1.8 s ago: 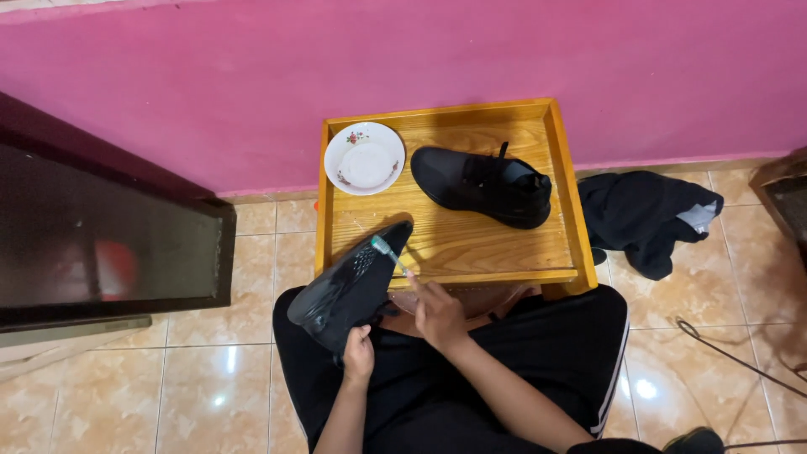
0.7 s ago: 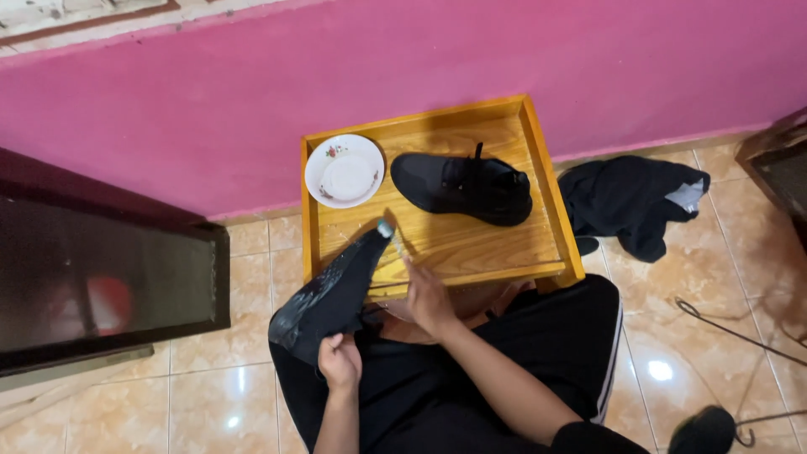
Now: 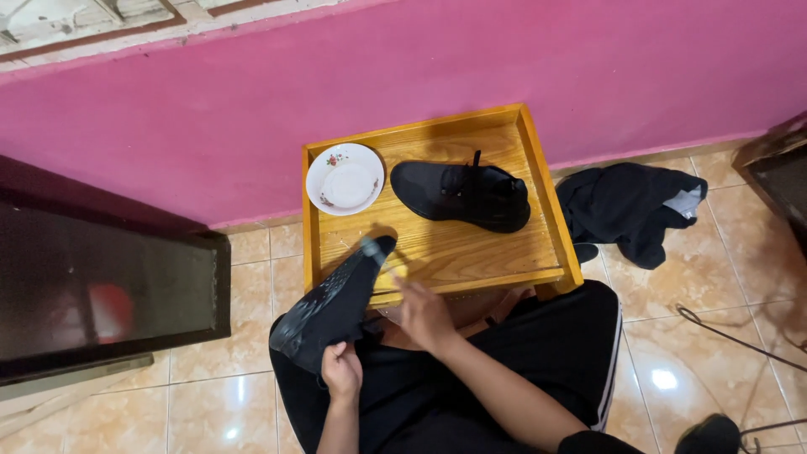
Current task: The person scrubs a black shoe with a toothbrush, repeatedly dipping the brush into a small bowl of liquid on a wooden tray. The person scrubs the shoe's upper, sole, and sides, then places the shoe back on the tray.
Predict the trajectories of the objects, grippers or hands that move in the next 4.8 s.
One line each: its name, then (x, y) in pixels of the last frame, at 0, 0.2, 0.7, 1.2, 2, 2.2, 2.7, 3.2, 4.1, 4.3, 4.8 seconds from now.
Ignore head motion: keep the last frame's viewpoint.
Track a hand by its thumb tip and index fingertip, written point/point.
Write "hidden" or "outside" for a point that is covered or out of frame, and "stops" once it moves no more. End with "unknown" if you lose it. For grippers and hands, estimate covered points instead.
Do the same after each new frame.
black shoe: (330, 306) (330, 309) (341, 297) (347, 295) (352, 288) (352, 281) (357, 284) stops
teal toothbrush: (386, 265) (410, 253) (343, 299) (371, 286) (377, 285) (363, 290) (386, 277) (380, 288) (382, 289) (368, 300) (364, 286)
left hand: (340, 342)/(340, 329) (341, 343)/(340, 334) (359, 331)/(367, 335) (369, 333)/(368, 313) (384, 332)/(384, 327) (388, 331)/(386, 337) (392, 320)/(381, 299) (392, 321)/(395, 327) (391, 323)/(389, 323) (392, 318)/(392, 322) (401, 316)/(396, 330)
right hand: (411, 297)/(396, 270) (421, 290)/(409, 259) (374, 334)/(353, 316) (394, 328)/(372, 310) (407, 325)/(388, 303) (405, 330)/(385, 308) (412, 317)/(399, 294) (408, 330)/(391, 311) (413, 328)/(397, 309) (410, 332)/(390, 314) (403, 322)/(385, 301)

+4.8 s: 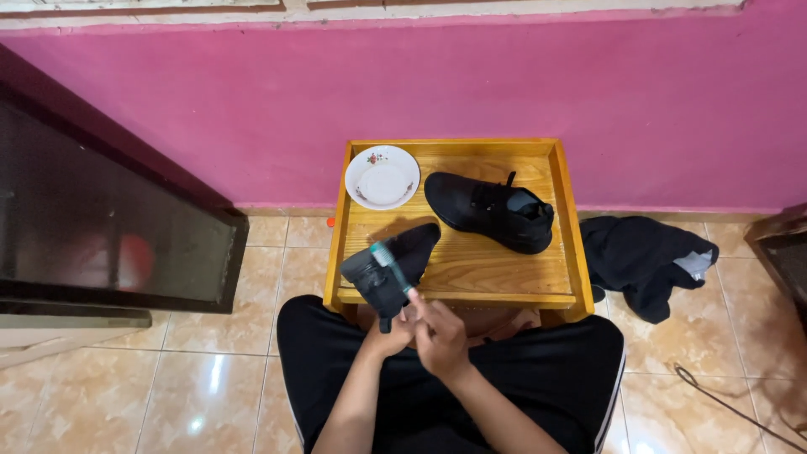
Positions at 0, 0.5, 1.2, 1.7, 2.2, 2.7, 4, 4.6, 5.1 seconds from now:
black shoe: (387, 270) (381, 275) (366, 277) (362, 271) (361, 270) (368, 261) (411, 230) (429, 222) (433, 218)
teal toothbrush: (397, 274) (397, 269) (435, 248) (437, 243) (427, 248) (422, 244) (456, 271) (484, 235) (465, 243)
left hand: (421, 312)/(414, 326) (431, 277)/(410, 284) (383, 287)/(375, 316) (367, 286)/(373, 303) (364, 287)/(366, 293) (380, 268)/(370, 293) (399, 231)/(407, 216) (420, 223)/(426, 214) (423, 222)/(428, 222)
right hand: (426, 315)/(415, 290) (424, 306)/(410, 280) (448, 287)/(442, 261) (446, 278)/(443, 253) (437, 283)/(435, 255) (426, 288)/(416, 267) (506, 291)/(484, 278) (539, 267)/(512, 252) (527, 259)/(503, 254)

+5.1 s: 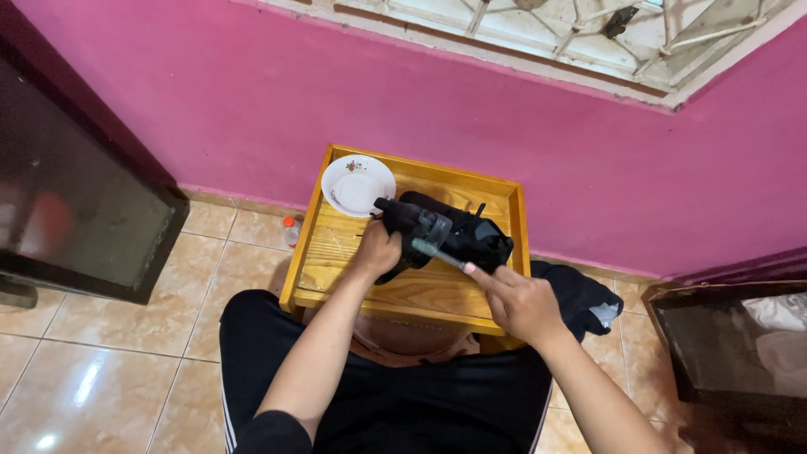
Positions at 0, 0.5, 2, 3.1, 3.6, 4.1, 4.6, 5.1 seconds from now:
black shoe: (411, 231) (406, 233) (366, 256) (361, 255) (365, 266) (370, 261) (382, 265) (358, 265)
teal toothbrush: (445, 257) (464, 246) (420, 254) (451, 241) (450, 261) (463, 268) (461, 271) (439, 253)
left hand: (402, 233)/(405, 234) (400, 225)/(405, 219) (361, 224)/(371, 216) (346, 246)/(362, 242) (345, 260)/(340, 270) (351, 253)/(366, 265) (361, 259)/(373, 268) (339, 261)/(342, 280)
right hand: (500, 281)/(479, 273) (507, 281)/(487, 269) (480, 272)/(445, 258) (493, 274)/(471, 258) (461, 313)/(461, 285) (474, 313)/(464, 304) (478, 317)/(468, 306) (454, 290)/(450, 266)

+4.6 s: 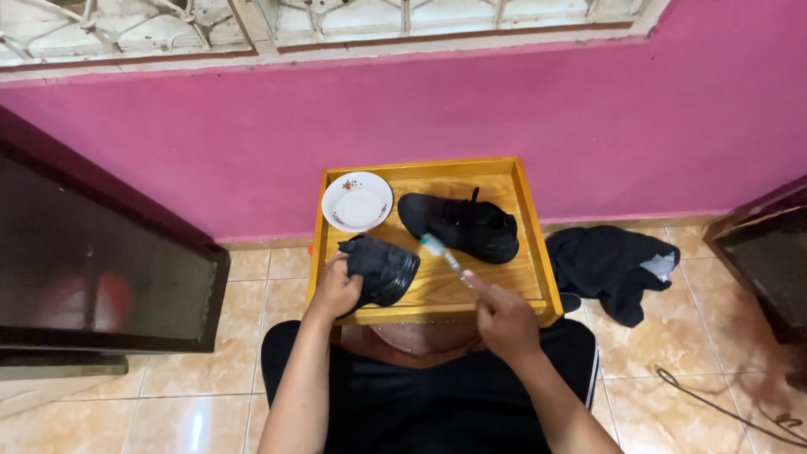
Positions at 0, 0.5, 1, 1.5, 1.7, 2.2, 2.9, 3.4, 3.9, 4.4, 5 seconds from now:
black shoe: (378, 270) (363, 274) (280, 294) (295, 295) (298, 299) (321, 295) (351, 270) (351, 278) (353, 280) (359, 281) (362, 277)
teal toothbrush: (449, 259) (434, 245) (372, 209) (377, 206) (378, 206) (376, 216) (384, 295) (383, 302) (380, 309) (391, 312) (379, 323)
left hand: (358, 268)/(370, 274) (346, 275)/(351, 291) (257, 285)/(264, 276) (257, 292)/(252, 281) (260, 298)/(259, 289) (307, 291)/(293, 287) (327, 261)/(319, 260) (329, 264)/(321, 263) (330, 270)/(321, 269) (337, 272)/(329, 269) (342, 272)/(333, 271)
right hand: (475, 300)/(463, 291) (456, 278)/(448, 255) (385, 224)/(377, 213) (393, 230)/(387, 216) (396, 234)/(388, 217) (398, 244)/(384, 224) (421, 331)/(407, 308) (427, 340)/(406, 309) (428, 342)/(407, 316) (435, 345)/(412, 323) (428, 356)/(405, 332)

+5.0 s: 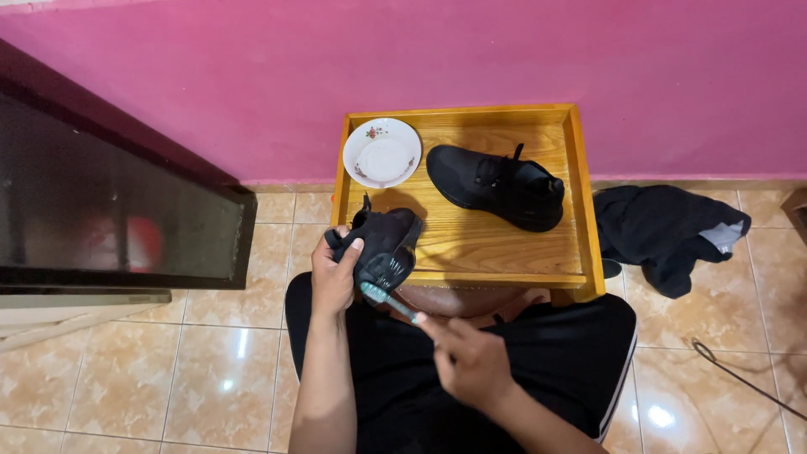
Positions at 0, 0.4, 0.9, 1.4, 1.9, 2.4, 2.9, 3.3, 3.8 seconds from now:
black shoe: (378, 248) (369, 258) (352, 267) (356, 266) (353, 268) (346, 267) (344, 267) (338, 265) (337, 261)
teal toothbrush: (393, 304) (401, 289) (401, 270) (365, 305) (408, 272) (405, 257) (405, 255) (427, 239) (391, 256)
left hand: (357, 242)/(348, 241) (341, 253)/(326, 260) (311, 270)/(301, 273) (319, 270)/(305, 271) (318, 270)/(306, 268) (304, 266)/(294, 264) (302, 271)/(289, 270) (285, 260)/(278, 261) (281, 254)/(278, 256)
right hand: (445, 342)/(422, 317) (445, 320)/(430, 300) (423, 314)/(409, 290) (408, 336)/(389, 313) (429, 309)/(412, 289) (432, 292)/(418, 272) (434, 293)/(420, 279) (443, 275)/(429, 257) (423, 283)/(408, 263)

